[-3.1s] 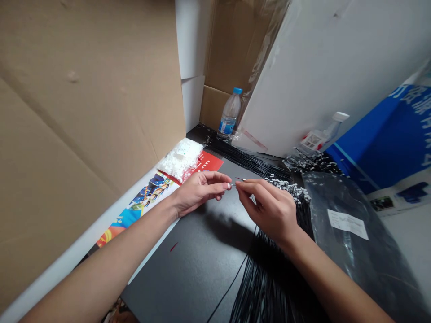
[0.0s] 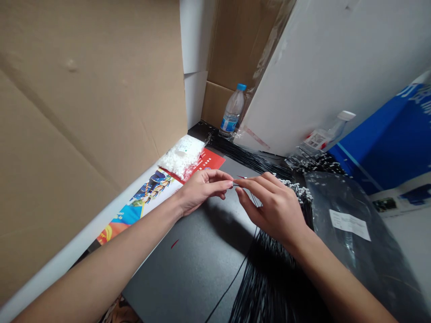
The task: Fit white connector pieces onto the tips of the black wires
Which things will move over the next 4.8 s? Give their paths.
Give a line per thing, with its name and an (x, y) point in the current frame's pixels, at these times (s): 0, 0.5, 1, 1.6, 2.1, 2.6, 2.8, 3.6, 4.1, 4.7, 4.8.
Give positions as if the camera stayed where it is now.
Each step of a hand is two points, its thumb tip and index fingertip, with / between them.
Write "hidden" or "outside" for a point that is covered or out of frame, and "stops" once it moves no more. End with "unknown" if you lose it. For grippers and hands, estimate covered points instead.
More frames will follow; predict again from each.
thin black wire: (239, 186) (238, 188) (238, 188) (240, 189) (250, 193) (250, 192) (250, 193) (252, 194) (253, 196) (253, 193) (255, 193)
small white connector: (232, 185) (236, 188) (236, 187) (237, 187) stops
left hand: (236, 185)/(233, 183) (239, 189)/(237, 186) (239, 189)/(237, 187) (240, 189)/(237, 186) (240, 188)/(238, 186) (242, 189)/(237, 186) (241, 191)/(236, 186) (244, 192)/(242, 190) stops
right hand: (239, 190)/(235, 186) (237, 188)/(237, 195) (239, 191)/(241, 197) (240, 191)/(241, 196) (241, 191)/(242, 198) (242, 191)/(244, 197) (242, 192)/(244, 198) (244, 194)/(244, 201) (243, 194)/(245, 201) (244, 192)/(242, 199) (245, 191)/(243, 198)

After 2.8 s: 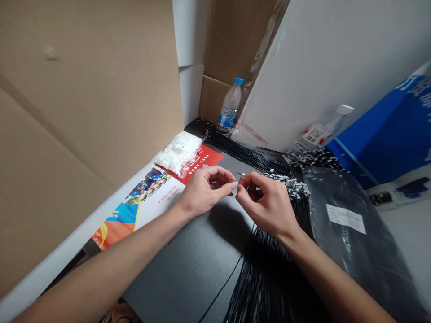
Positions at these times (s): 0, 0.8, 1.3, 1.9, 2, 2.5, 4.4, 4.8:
thin black wire: (248, 188) (250, 190) (250, 191) (251, 189) (252, 188) (258, 190) hidden (245, 244)
left hand: (238, 187)/(233, 182) (241, 188)/(239, 185) (240, 188)/(239, 185) (240, 186)/(238, 183) (240, 186)/(238, 183) (241, 186)/(238, 182) (191, 164)/(201, 160) (185, 163)/(191, 162)

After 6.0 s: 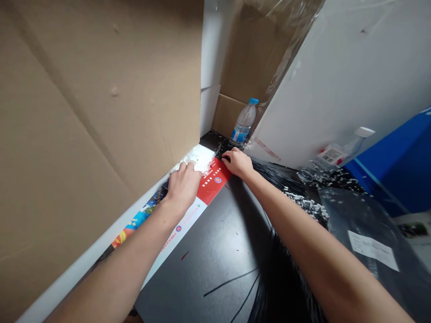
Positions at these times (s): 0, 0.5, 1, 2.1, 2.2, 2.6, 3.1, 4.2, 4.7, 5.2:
thin black wire: hidden hidden hidden (319, 257) (318, 257) (319, 255) (314, 241) (263, 199) stops
small white connector: hidden hidden hidden hidden hidden (230, 187) (241, 189) stops
left hand: (194, 177)/(198, 179) (188, 177)/(196, 178) (197, 177)/(194, 178) (201, 176)/(199, 177) (202, 177)/(200, 178) (229, 186)/(228, 189) (243, 192)/(243, 185) (242, 190)/(243, 188) stops

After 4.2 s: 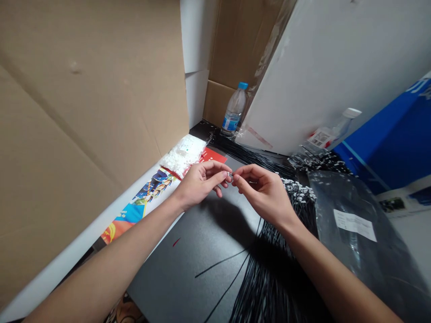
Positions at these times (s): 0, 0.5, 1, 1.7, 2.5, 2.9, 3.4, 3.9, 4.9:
small white connector: (230, 175) (231, 175) (232, 175) (232, 176) (232, 178) (232, 178) (232, 179) (232, 184) (233, 183)
left hand: (231, 175)/(231, 173) (233, 177)/(231, 174) (233, 176)/(232, 175) (233, 177)/(232, 176) (233, 180)/(234, 177) (233, 180)/(234, 179) (233, 181)/(232, 179) (234, 185)/(233, 184) (235, 185)/(233, 183)
right hand: (232, 177)/(233, 180) (234, 179)/(234, 181) (237, 179)/(236, 180) (238, 179)/(236, 181) (238, 179)/(237, 183) (235, 181)/(234, 183) (237, 183)/(237, 187) stops

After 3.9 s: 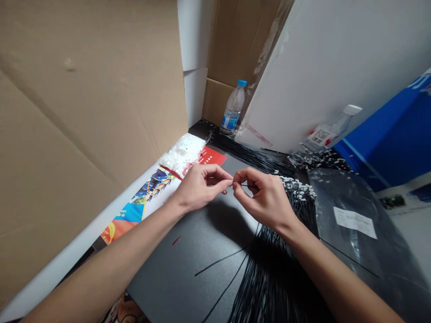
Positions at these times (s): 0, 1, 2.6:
thin black wire: (251, 187) (253, 185) (333, 199)
small white connector: (231, 182) (232, 181) (238, 167)
left hand: (233, 183)/(232, 183) (234, 183)/(232, 182) (231, 178)/(230, 168)
right hand: (236, 185)/(236, 188) (238, 184)/(236, 187) (303, 202)/(309, 204)

